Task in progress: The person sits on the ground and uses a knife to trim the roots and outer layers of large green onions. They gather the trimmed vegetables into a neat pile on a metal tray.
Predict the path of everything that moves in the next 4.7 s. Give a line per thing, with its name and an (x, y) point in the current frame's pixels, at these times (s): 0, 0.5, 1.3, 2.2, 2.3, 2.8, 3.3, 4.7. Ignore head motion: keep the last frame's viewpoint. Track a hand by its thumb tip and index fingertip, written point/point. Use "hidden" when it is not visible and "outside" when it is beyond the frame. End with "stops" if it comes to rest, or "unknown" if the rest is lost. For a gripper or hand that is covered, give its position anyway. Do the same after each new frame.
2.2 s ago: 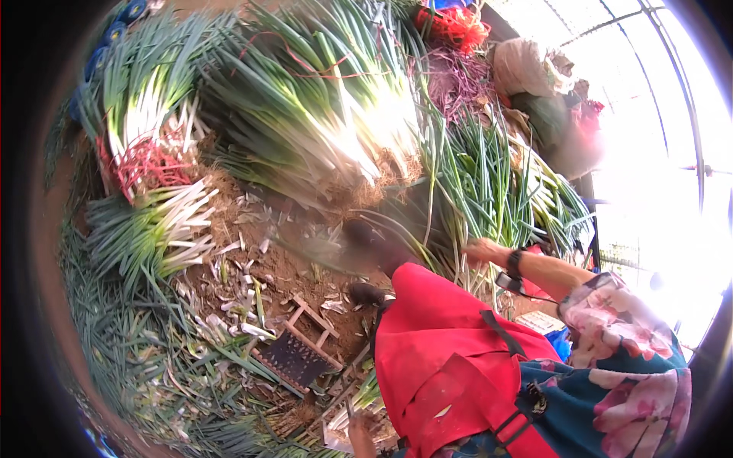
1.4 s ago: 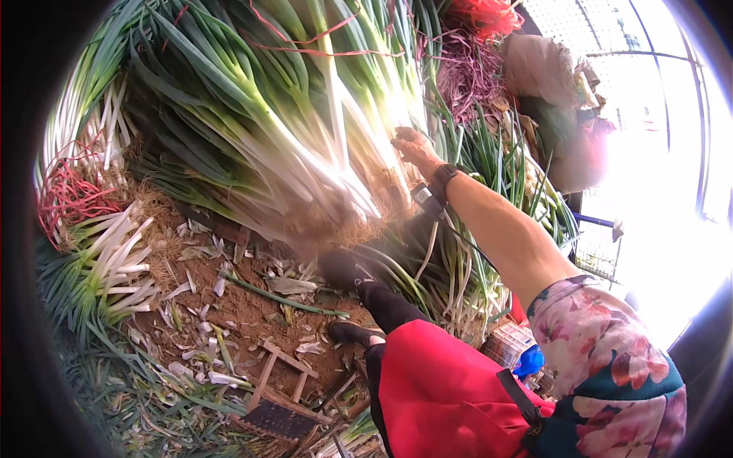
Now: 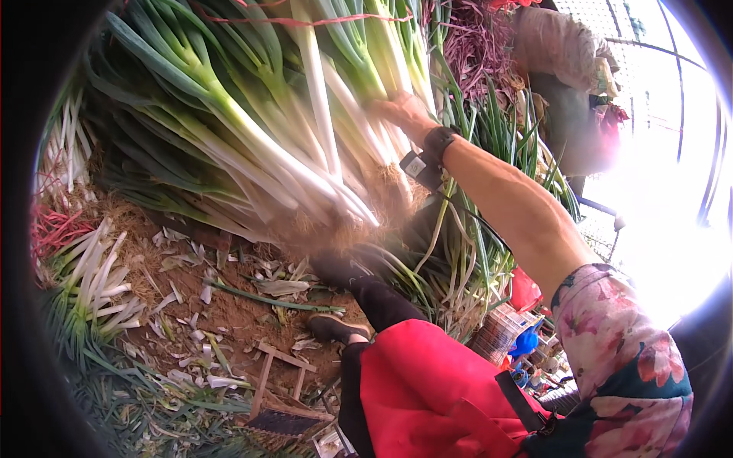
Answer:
bunch of large green onions: (384, 74) (383, 89) (315, 78) (303, 107) (292, 109) (300, 94) (316, 128) (338, 122)
left hand: (313, 431)/(317, 431) (302, 438)/(306, 437) (373, 263)/(353, 229) (331, 314)/(352, 277) (323, 317)/(345, 279) (339, 321)/(360, 279) (374, 287)/(365, 255) (363, 347)/(349, 267)
right hand: (365, 107)/(379, 108) (369, 98)/(375, 92) (304, 90)/(309, 108) (387, 127)/(393, 127) (383, 126)/(388, 129) (404, 118)/(397, 115) (421, 242)/(403, 218) (431, 130)/(440, 120)

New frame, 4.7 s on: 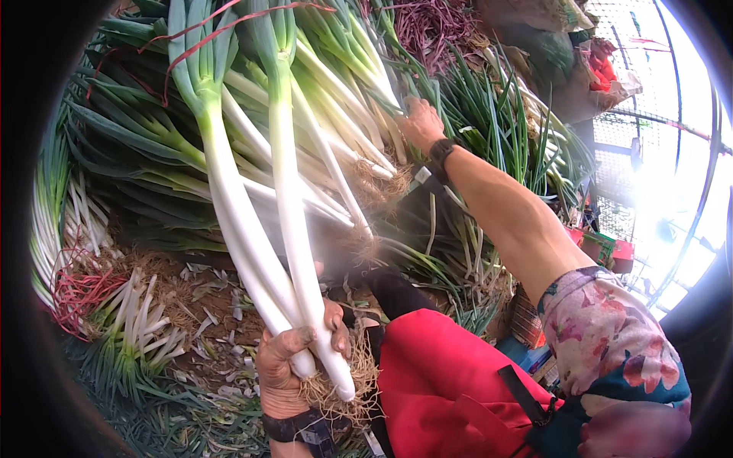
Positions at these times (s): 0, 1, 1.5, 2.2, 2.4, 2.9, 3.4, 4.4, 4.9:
bunch of large green onions: (250, 160) (263, 164) (266, 167) (305, 139) (317, 137) (347, 292) (399, 364) (471, 424) (475, 354)
left hand: (311, 332)/(313, 266) (326, 309)/(326, 269) (324, 316)/(334, 293) (336, 288)/(334, 267) (379, 292)/(354, 273) outside outside outside (422, 435)/(418, 426)
right hand: (397, 115)/(406, 102) (377, 103)/(393, 97) (408, 109)/(388, 113) (357, 229)/(350, 222) (360, 239)/(343, 241) (390, 425)/(375, 420) outside/(433, 457) outside (474, 447)/(472, 442)

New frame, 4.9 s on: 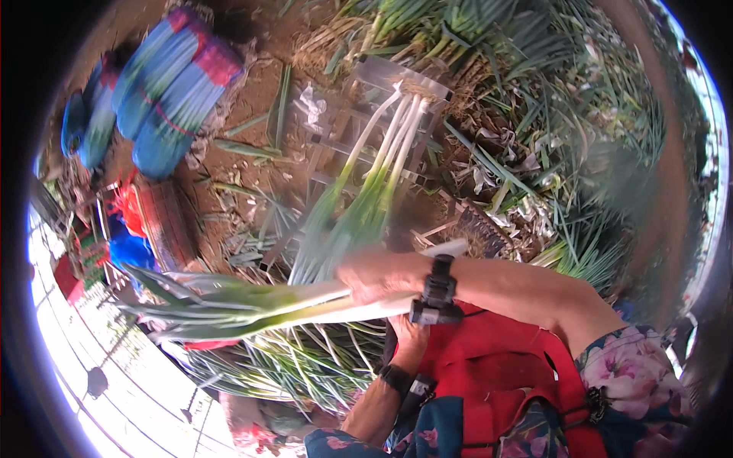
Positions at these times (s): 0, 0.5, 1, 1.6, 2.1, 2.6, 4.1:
bunch of large green onions: (315, 303) (353, 223) (334, 174) (341, 160) stops
left hand: (426, 300)/(421, 296) (414, 197)/(419, 197) (388, 117)/(378, 119) (534, 277)/(530, 274) (547, 252)/(545, 244) (474, 193)/(462, 170) (359, 175)/(357, 171)
right hand: (359, 294)/(352, 283) (368, 205)/(367, 200) (347, 117)/(335, 115) (558, 217)/(555, 210) (571, 215)/(567, 211) (536, 159)/(526, 151) (407, 143)/(394, 135)

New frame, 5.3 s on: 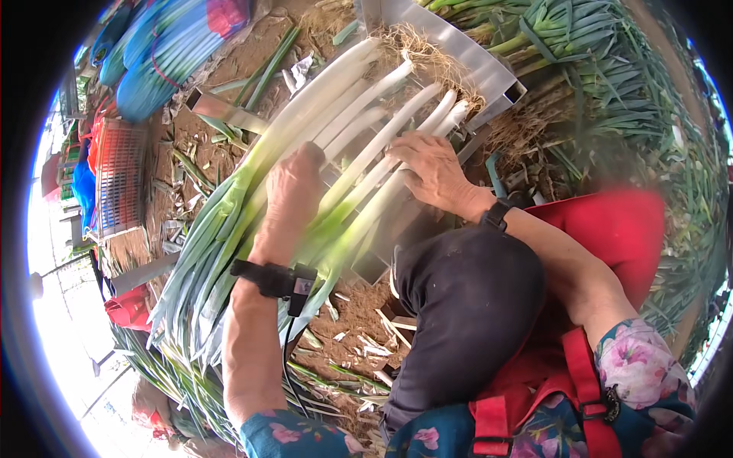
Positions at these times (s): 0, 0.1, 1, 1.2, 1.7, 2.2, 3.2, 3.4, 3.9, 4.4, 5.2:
left hand: (315, 159)/(319, 155) (323, 147)/(327, 145) (321, 214)/(320, 198) (334, 211)/(329, 199) (303, 200)/(309, 191) (283, 219)/(278, 201) (292, 215)/(286, 193) (292, 219)/(286, 198) (298, 213)/(293, 197) (288, 200)/(283, 189) (286, 223)/(289, 209)
right hand: (409, 172)/(393, 148) (405, 168)/(391, 145) (511, 73)/(482, 73) (403, 138)/(390, 122) (421, 129)/(429, 125) (392, 179)/(399, 173) (396, 169)/(382, 157) (386, 174)/(371, 163) (368, 165)/(363, 158) (359, 182)/(348, 176) (360, 190)/(349, 179)

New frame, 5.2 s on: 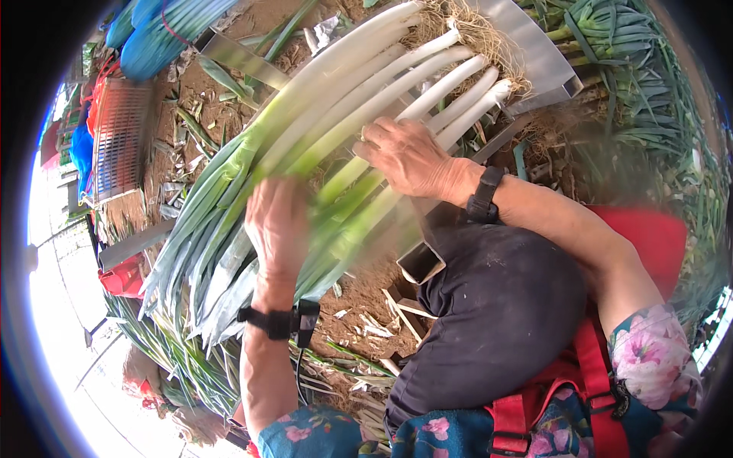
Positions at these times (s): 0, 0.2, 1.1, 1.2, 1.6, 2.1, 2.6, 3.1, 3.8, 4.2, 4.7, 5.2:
long green onion leaf: hidden hidden hidden hidden hidden hidden (306, 201) (338, 8) (582, 161) stops
left hand: (295, 196)/(299, 181) (294, 216)/(296, 198) (303, 222)/(293, 196) (301, 218)/(292, 194) (298, 229)/(297, 208) (294, 229)/(293, 220) (326, 207)/(308, 198) (614, 108)/(570, 62) (351, 140)/(347, 140) (352, 178)/(346, 162) (354, 177)/(344, 164) (355, 172)/(349, 156)
right hand: (381, 165)/(370, 152) (378, 166)/(367, 151) (387, 147)/(382, 128) (387, 145)/(382, 127) (390, 149)/(388, 133) (413, 127)/(408, 112) (418, 130)/(412, 114) (425, 126)/(419, 109) (409, 131)/(401, 119) (412, 120)/(406, 117) (535, 8)/(513, 8) (429, 126)/(415, 92)

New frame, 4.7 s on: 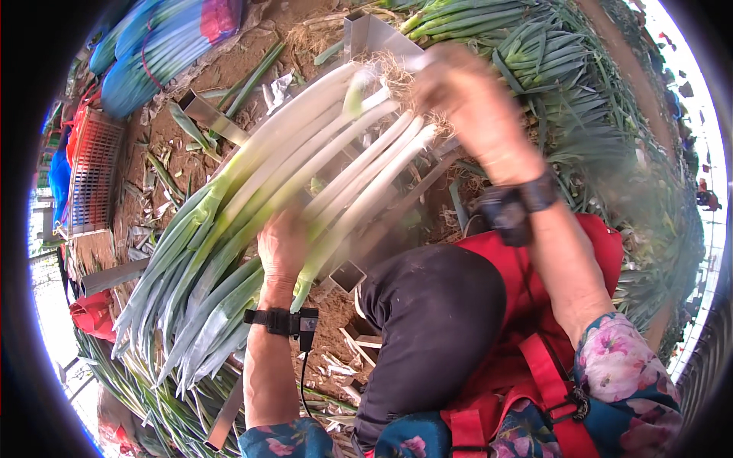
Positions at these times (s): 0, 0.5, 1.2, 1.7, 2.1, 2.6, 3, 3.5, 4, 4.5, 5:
left hand: (304, 222)/(296, 211) (305, 218)/(300, 204) (264, 225)/(251, 212) (275, 234)/(271, 221) (260, 233)/(258, 218) (268, 219)/(245, 203) (274, 213)/(245, 198) (272, 223)/(259, 207) (260, 223)/(256, 206) (265, 223)/(264, 206) (265, 219)/(260, 199)
right hand: (439, 61)/(423, 64) (363, 173)/(352, 144) (355, 198)/(340, 168) (351, 164)/(339, 142) (354, 168)/(350, 146) (356, 167)/(351, 144) (356, 166)/(351, 142) (357, 167)/(353, 142) (352, 169)/(347, 145) (351, 170)/(345, 146) (355, 165)/(347, 143)

